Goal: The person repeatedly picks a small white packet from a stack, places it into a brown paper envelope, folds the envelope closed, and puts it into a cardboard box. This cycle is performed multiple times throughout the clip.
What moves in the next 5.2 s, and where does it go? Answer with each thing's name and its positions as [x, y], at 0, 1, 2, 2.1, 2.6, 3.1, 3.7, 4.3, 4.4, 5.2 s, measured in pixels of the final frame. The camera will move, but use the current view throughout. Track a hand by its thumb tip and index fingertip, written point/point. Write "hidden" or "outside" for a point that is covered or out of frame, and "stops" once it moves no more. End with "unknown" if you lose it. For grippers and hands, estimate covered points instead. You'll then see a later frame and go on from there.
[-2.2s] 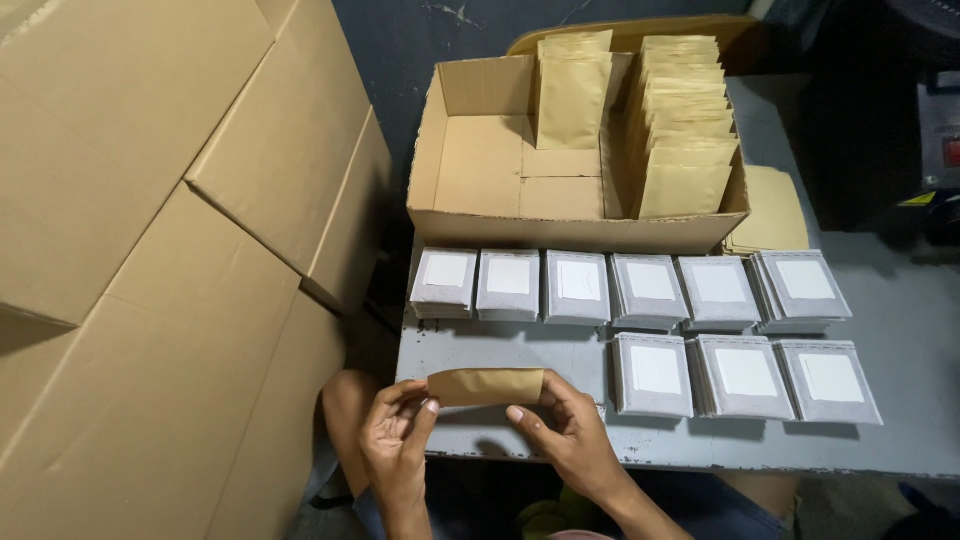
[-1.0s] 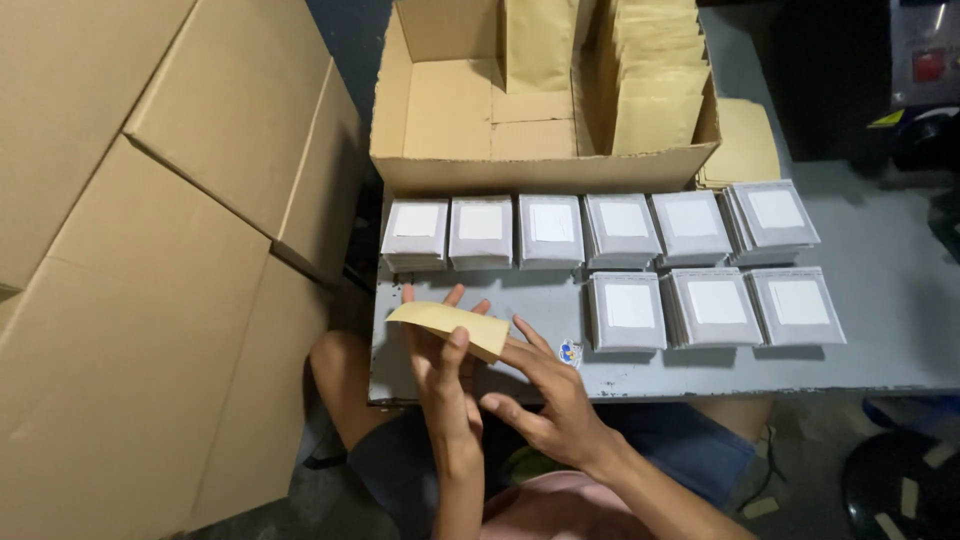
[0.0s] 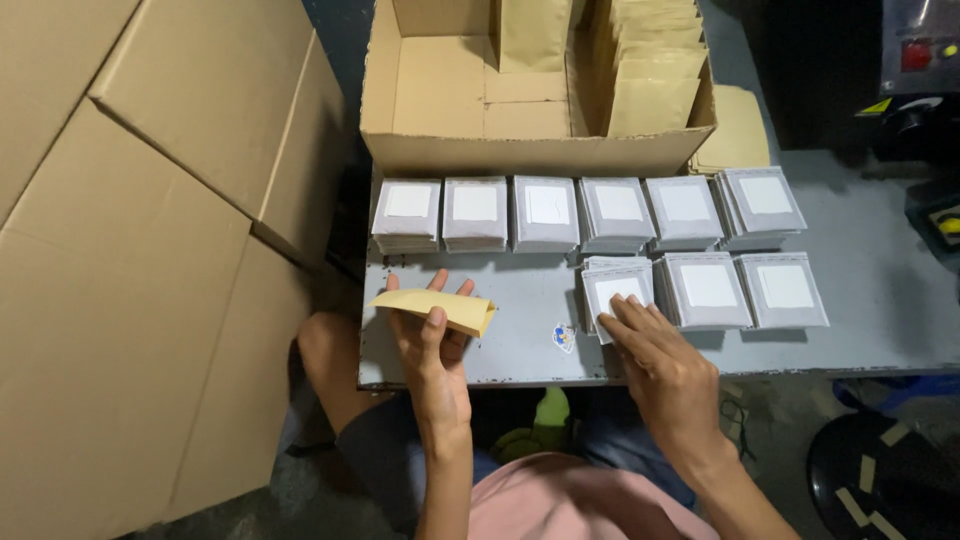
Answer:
brown paper envelope: [438, 309] [465, 309] [435, 311] [438, 308] [442, 307] [457, 311] [457, 314] [457, 316] [454, 317] [479, 323]
small white packet: [624, 303] [557, 325] [521, 315] [522, 314] [520, 317] [521, 316] [515, 320] hidden hidden hidden
left hand: [441, 316]/[390, 276] [446, 303]/[424, 284] [436, 307]/[388, 290] [436, 305]/[391, 289] [435, 304]/[399, 291] [459, 310]/[409, 295] [453, 312]/[411, 299] [458, 315]/[418, 302] [454, 317]/[416, 303] [416, 317]/[435, 303]
right hand: [623, 355]/[604, 316] [552, 336]/[564, 326] [541, 318]/[530, 311] [542, 319]/[530, 310] [538, 324]/[529, 314] [533, 320]/[525, 311] [522, 324]/[525, 309] [510, 339]/[498, 288] [505, 345]/[492, 294] [486, 301]/[491, 299]

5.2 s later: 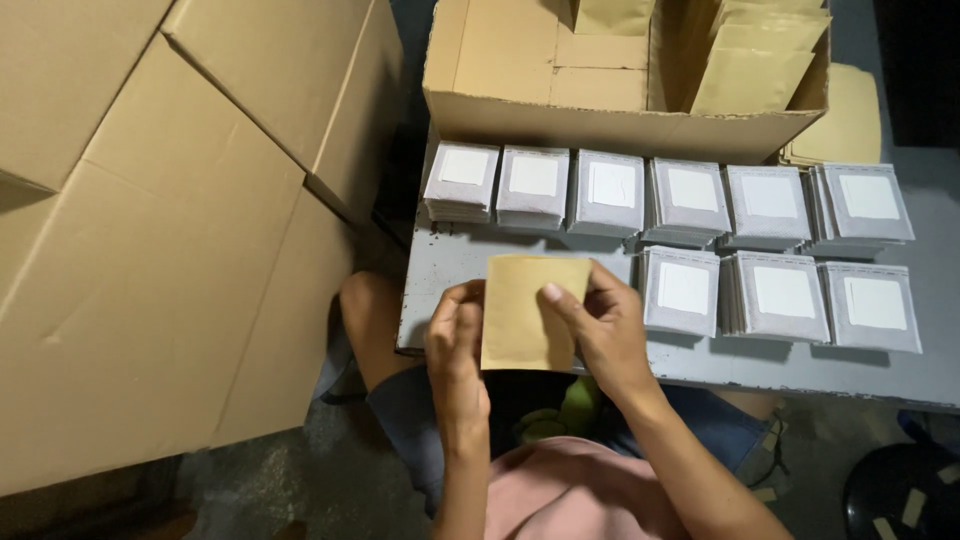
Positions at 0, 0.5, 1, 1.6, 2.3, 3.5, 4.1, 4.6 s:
brown paper envelope: [534, 312] [490, 301] [510, 312] [505, 319] [573, 267] outside stops
left hand: [470, 298]/[488, 283] [458, 282]/[460, 278] [482, 300]/[474, 290] [483, 301]/[464, 281] [541, 235]/[537, 219] outside outside outside
right hand: [545, 289]/[551, 287] [521, 307]/[524, 320] [548, 284]/[545, 317] [514, 311]/[514, 312] [615, 260]/[601, 235] outside outside outside

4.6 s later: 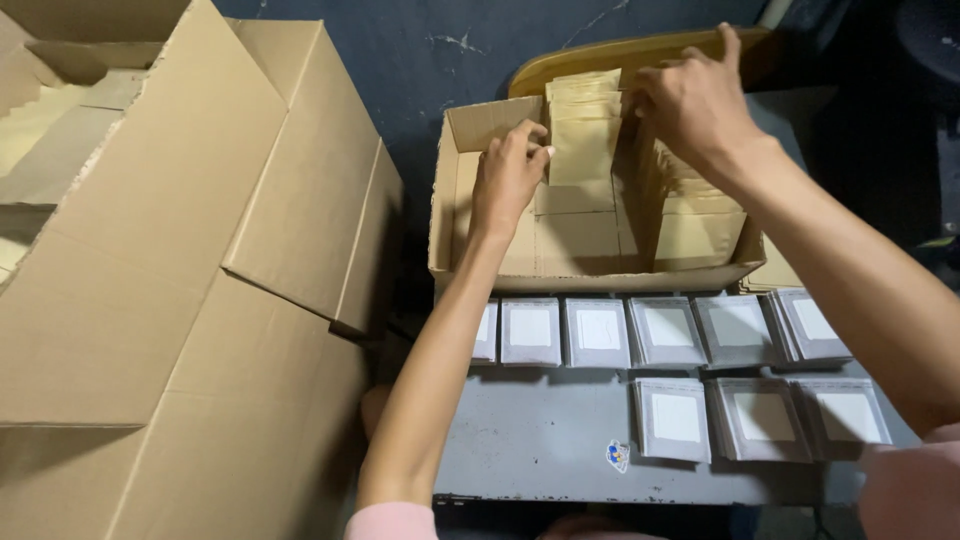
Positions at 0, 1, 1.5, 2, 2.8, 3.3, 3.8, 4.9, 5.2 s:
brown paper envelope: [774, 267] [787, 239] [793, 231] [798, 231] [711, 359] [507, 443] [486, 456] [503, 460] [515, 464]
left hand: [542, 154]/[542, 135] [494, 409]/[490, 395] [477, 425]/[471, 409] [474, 425]/[467, 409] [546, 480]/[527, 426] [458, 451]/[468, 449] [450, 442]/[454, 434] [463, 440]/[466, 425] [463, 441]/[467, 431]
right hand: [646, 100]/[635, 86] [772, 251]/[806, 235] [791, 243]/[839, 180] [805, 233]/[856, 180] [738, 374]/[742, 328] [581, 436]/[592, 399] [551, 442]/[561, 410] [554, 445]/[573, 423] [550, 453]/[562, 431]

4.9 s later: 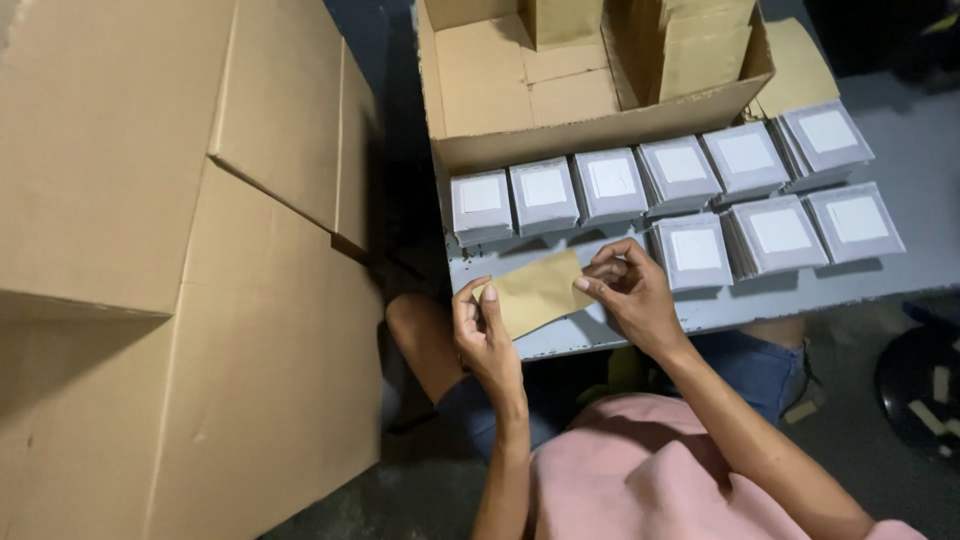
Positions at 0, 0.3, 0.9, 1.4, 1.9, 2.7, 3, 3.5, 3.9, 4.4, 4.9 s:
brown paper envelope: [534, 294] [544, 297] [554, 297] [559, 293] [551, 295] [564, 290] [572, 274] [565, 287] [563, 286] [550, 277] [538, 284]
left hand: [488, 290]/[488, 279] [489, 291]/[490, 284] [506, 298]/[500, 300] [530, 297]/[524, 301] [548, 301]/[529, 303] [521, 289]/[530, 280] [518, 293]/[516, 287] [509, 292]/[510, 286] [511, 292]/[511, 283] [492, 296]/[467, 253] [561, 307]/[495, 259]
right hand: [579, 284]/[595, 261] [576, 293]/[585, 271] [590, 286]/[593, 280] [600, 283]/[593, 281] [593, 294]/[581, 290] [610, 269]/[583, 279] [631, 267]/[601, 270] [609, 280]/[593, 287] [607, 280]/[588, 288] [584, 318]/[567, 286] [565, 372]/[556, 302]

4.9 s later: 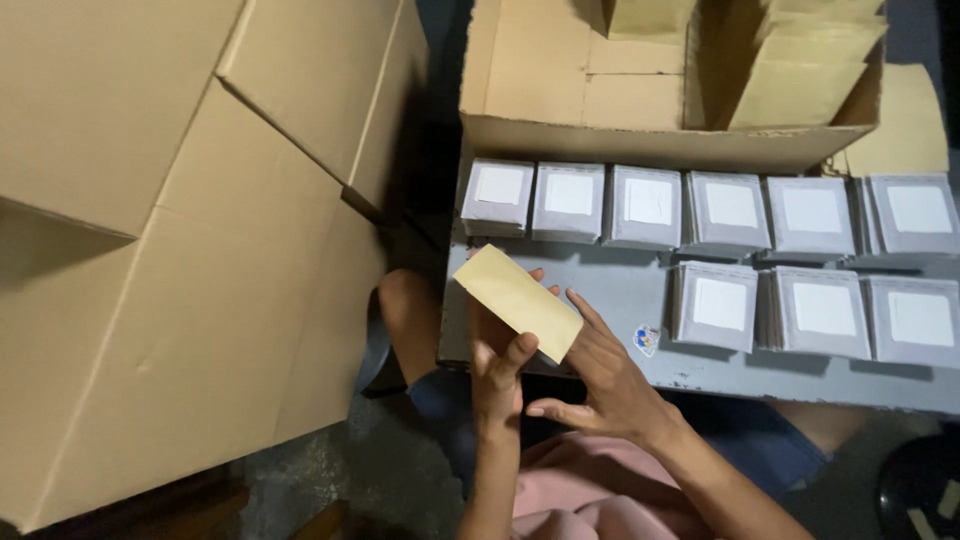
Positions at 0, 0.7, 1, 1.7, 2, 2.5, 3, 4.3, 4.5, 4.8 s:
brown paper envelope: [519, 303] [501, 302] [504, 303] [505, 303] [520, 308] [531, 308] [540, 323] [581, 351] [612, 331] [589, 331]
small white packet: [717, 306] [717, 306] [717, 306] [719, 331] [667, 321] [625, 334] [621, 329] hidden hidden hidden
left hand: [533, 338]/[485, 261] [518, 325]/[457, 281] [520, 329]/[458, 282] [530, 333]/[466, 282] [533, 327]/[485, 285] [526, 330]/[526, 294] [564, 349]/[519, 307] [555, 379]/[530, 310] [542, 390]/[524, 297] [549, 362]/[541, 375]
right hand: [522, 407]/[533, 329] [671, 347]/[670, 331] [708, 358]/[728, 314] [768, 364]/[775, 345] [686, 350]/[710, 307] [639, 369]/[654, 350] [628, 359]/[630, 336] [603, 364]/[603, 335] [646, 339]/[632, 305] [612, 330]/[603, 303]

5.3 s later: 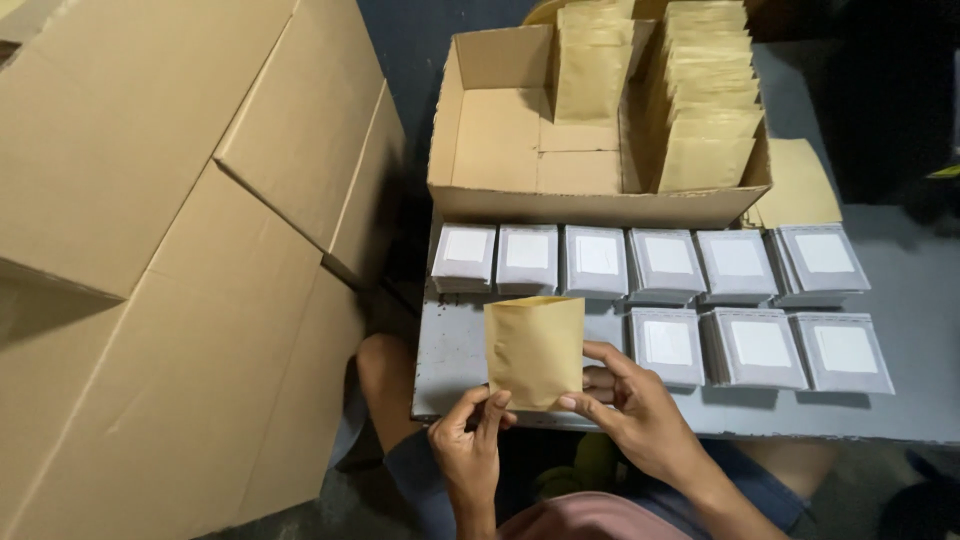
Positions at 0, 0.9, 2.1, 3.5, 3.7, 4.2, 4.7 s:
brown paper envelope: [534, 353] [623, 374] [627, 356] [586, 69] stops
left hand: [509, 394]/[505, 396] [585, 377]/[572, 364] [588, 344]/[588, 336] [557, 67]/[556, 62] [555, 63]/[556, 58] [556, 55]/[555, 54] [550, 54]/[554, 45]
right hand: [566, 406]/[560, 351] [664, 369]/[651, 364] [673, 364]/[666, 352] [634, 58]/[633, 57] [632, 57]/[632, 53] [631, 52]/[634, 47] [629, 45]/[632, 38]

